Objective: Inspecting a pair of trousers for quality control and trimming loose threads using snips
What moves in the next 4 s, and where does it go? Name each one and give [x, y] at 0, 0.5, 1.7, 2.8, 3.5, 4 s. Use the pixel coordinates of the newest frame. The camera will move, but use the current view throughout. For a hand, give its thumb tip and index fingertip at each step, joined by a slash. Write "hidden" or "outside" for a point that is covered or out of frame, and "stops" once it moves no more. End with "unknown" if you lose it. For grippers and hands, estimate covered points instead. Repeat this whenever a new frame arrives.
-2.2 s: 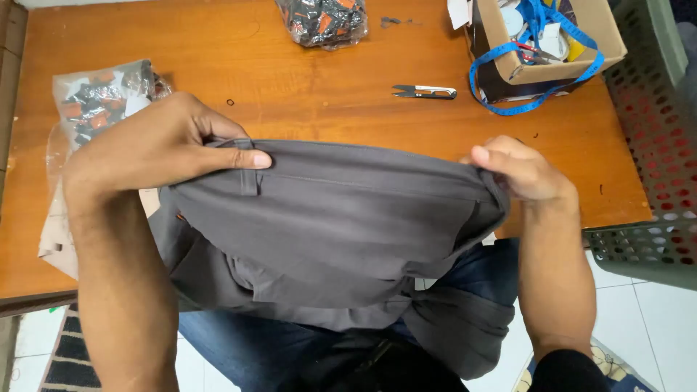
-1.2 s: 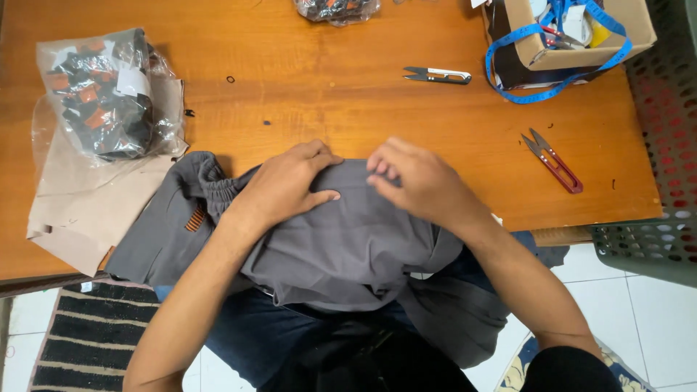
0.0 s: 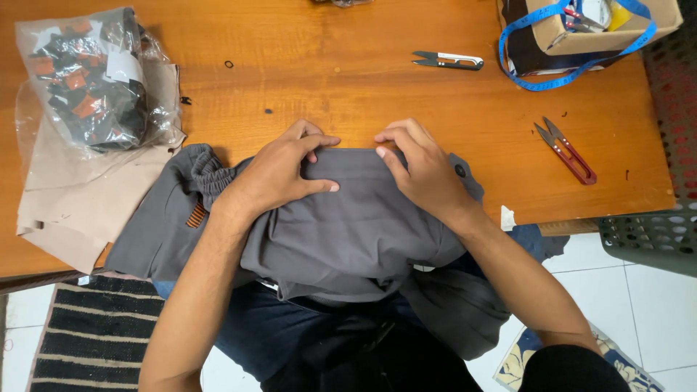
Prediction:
gray trousers: [343, 231] [344, 222] [350, 223] [341, 225] [352, 217] [356, 214]
left hand: [330, 191]/[335, 145] [334, 155]/[329, 154] [353, 152]/[335, 148] [341, 147]/[332, 173] [344, 135]/[340, 159] [343, 136]/[345, 155]
right hand: [381, 152]/[376, 143] [375, 157]/[377, 143] [399, 136]/[389, 135] [354, 169]/[354, 171] [375, 177]/[370, 120] [396, 177]/[367, 133]

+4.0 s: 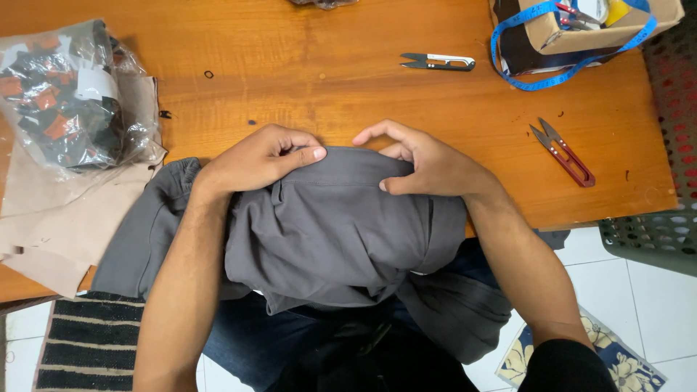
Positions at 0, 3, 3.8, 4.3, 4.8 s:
gray trousers: [343, 231] [365, 244] [355, 221] [352, 209] [351, 207]
black and white thread snips: [438, 62] [438, 62] [423, 54] [383, 86] [382, 82]
left hand: [326, 150]/[330, 170] outside [348, 112]/[344, 98] [341, 105]/[353, 96] [346, 107]/[347, 94]
right hand: [383, 191]/[352, 145] outside [427, 67]/[427, 51] [356, 109]/[359, 94] [372, 92]/[360, 87]

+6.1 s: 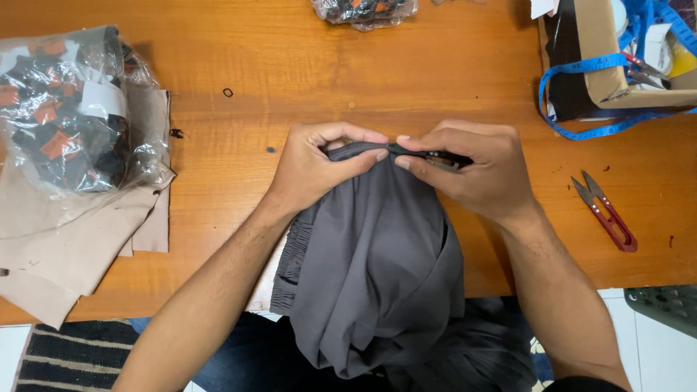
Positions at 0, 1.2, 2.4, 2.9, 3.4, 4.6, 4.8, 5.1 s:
gray trousers: [376, 267] [375, 268] [380, 268] [383, 266] [386, 267] [394, 276] [402, 284] [402, 283]
black and white thread snips: [433, 157] [429, 161] [450, 121] [475, 130] [474, 129] [533, 147] [523, 149] [516, 148]
left hand: [388, 154]/[389, 134] [388, 157]/[389, 137] [389, 163]/[387, 146] [390, 169]/[385, 170] [392, 192]/[390, 120] [347, 131]/[344, 114] [431, 193]/[436, 148] [426, 200]/[434, 162]
right hand: [399, 157]/[402, 147] [397, 154]/[395, 149] [415, 132]/[406, 116] [426, 153]/[435, 146] [420, 152]/[431, 143] [478, 184]/[483, 174] [470, 190]/[467, 175] [469, 183]/[461, 168]

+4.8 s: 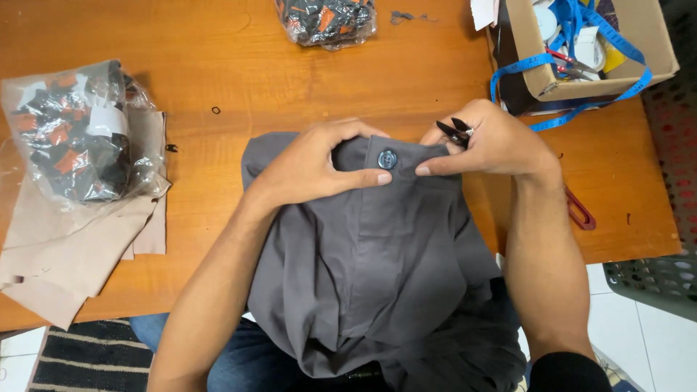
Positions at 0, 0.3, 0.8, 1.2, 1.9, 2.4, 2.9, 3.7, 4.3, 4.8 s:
gray trousers: [368, 259] [369, 260] [365, 260] [363, 264] [363, 265] [355, 271] [365, 275] [359, 280] [370, 287] [361, 278]
black and white thread snips: [456, 133] [456, 135] [445, 127] [416, 117] [426, 118] stops
left hand: [383, 175]/[385, 138] [381, 183]/[387, 150] [360, 180]/[378, 149] [371, 180]/[371, 142] [364, 177]/[377, 141] [365, 171]/[370, 150] [373, 240]/[347, 236] [370, 259]/[370, 260] [380, 266]/[365, 259] [360, 221]/[360, 225]
right hand: [424, 175]/[419, 161] [425, 170]/[417, 158] [412, 154]/[406, 144] [405, 124]/[408, 113] [388, 195]/[381, 143] [375, 244]/[385, 186] [376, 257]/[377, 237] [374, 266]/[397, 270] [403, 226]/[405, 223] [372, 257]/[386, 253]

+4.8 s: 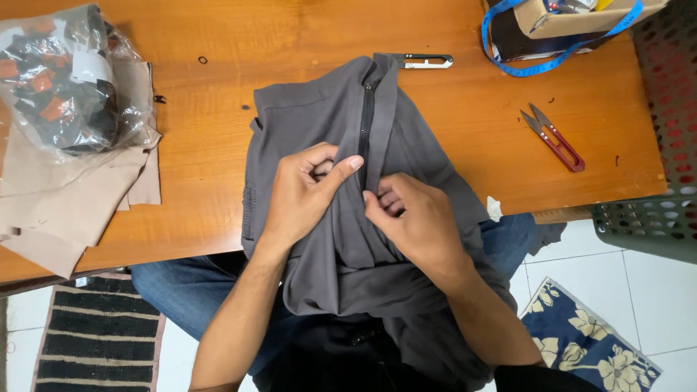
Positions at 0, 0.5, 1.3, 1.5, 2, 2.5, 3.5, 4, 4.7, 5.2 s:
gray trousers: [354, 218] [351, 223] [361, 228] [360, 234] [362, 233] [374, 229] [357, 219] [388, 198] [372, 211] [375, 200]
left hand: [351, 161]/[351, 166] [343, 192]/[344, 191] [363, 203]/[359, 186] [373, 211]/[365, 181] [372, 208]/[356, 209] [371, 212]/[358, 201] [216, 91]/[223, 107] [215, 66]/[220, 91] [243, 87]/[249, 98] [242, 82]/[241, 96]
right hand: [364, 197]/[378, 194] [374, 202]/[375, 194] [383, 186]/[387, 151] [378, 193]/[373, 163] [383, 194]/[379, 193] [404, 141]/[405, 144] [478, 253]/[478, 252] [467, 55]/[483, 58] [300, 139]/[295, 141] [476, 181]/[467, 127]

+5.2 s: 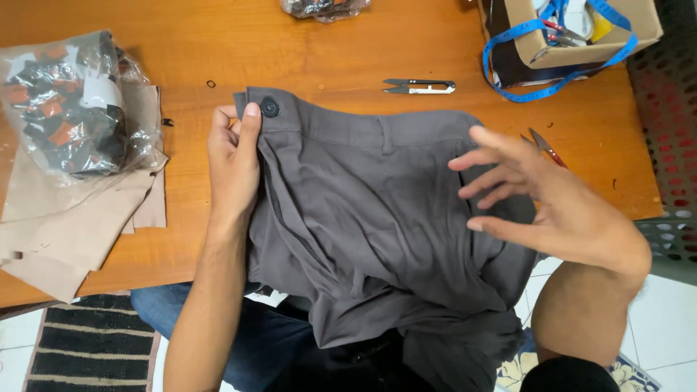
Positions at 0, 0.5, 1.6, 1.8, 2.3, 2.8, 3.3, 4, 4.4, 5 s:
gray trousers: [381, 223] [381, 237] [380, 236] [391, 231] [402, 244] [392, 253] [378, 250] stops
left hand: [252, 108]/[250, 121] [320, 190]/[328, 150] [329, 201]/[311, 145] [409, 154]/[385, 96] [344, 151]/[298, 147] [312, 155]/[290, 166] [357, 181]/[352, 141] [355, 208]/[354, 159] [354, 209]/[375, 166] [355, 207]/[371, 179]
right hand: [484, 209]/[474, 156] [387, 177]/[385, 176] [401, 113]/[385, 92] [462, 105]/[447, 98] [492, 209]/[467, 203] [489, 182]/[461, 180] [426, 168]/[429, 144] [414, 160]/[413, 152] [402, 194]/[402, 183] [418, 165]/[418, 172]

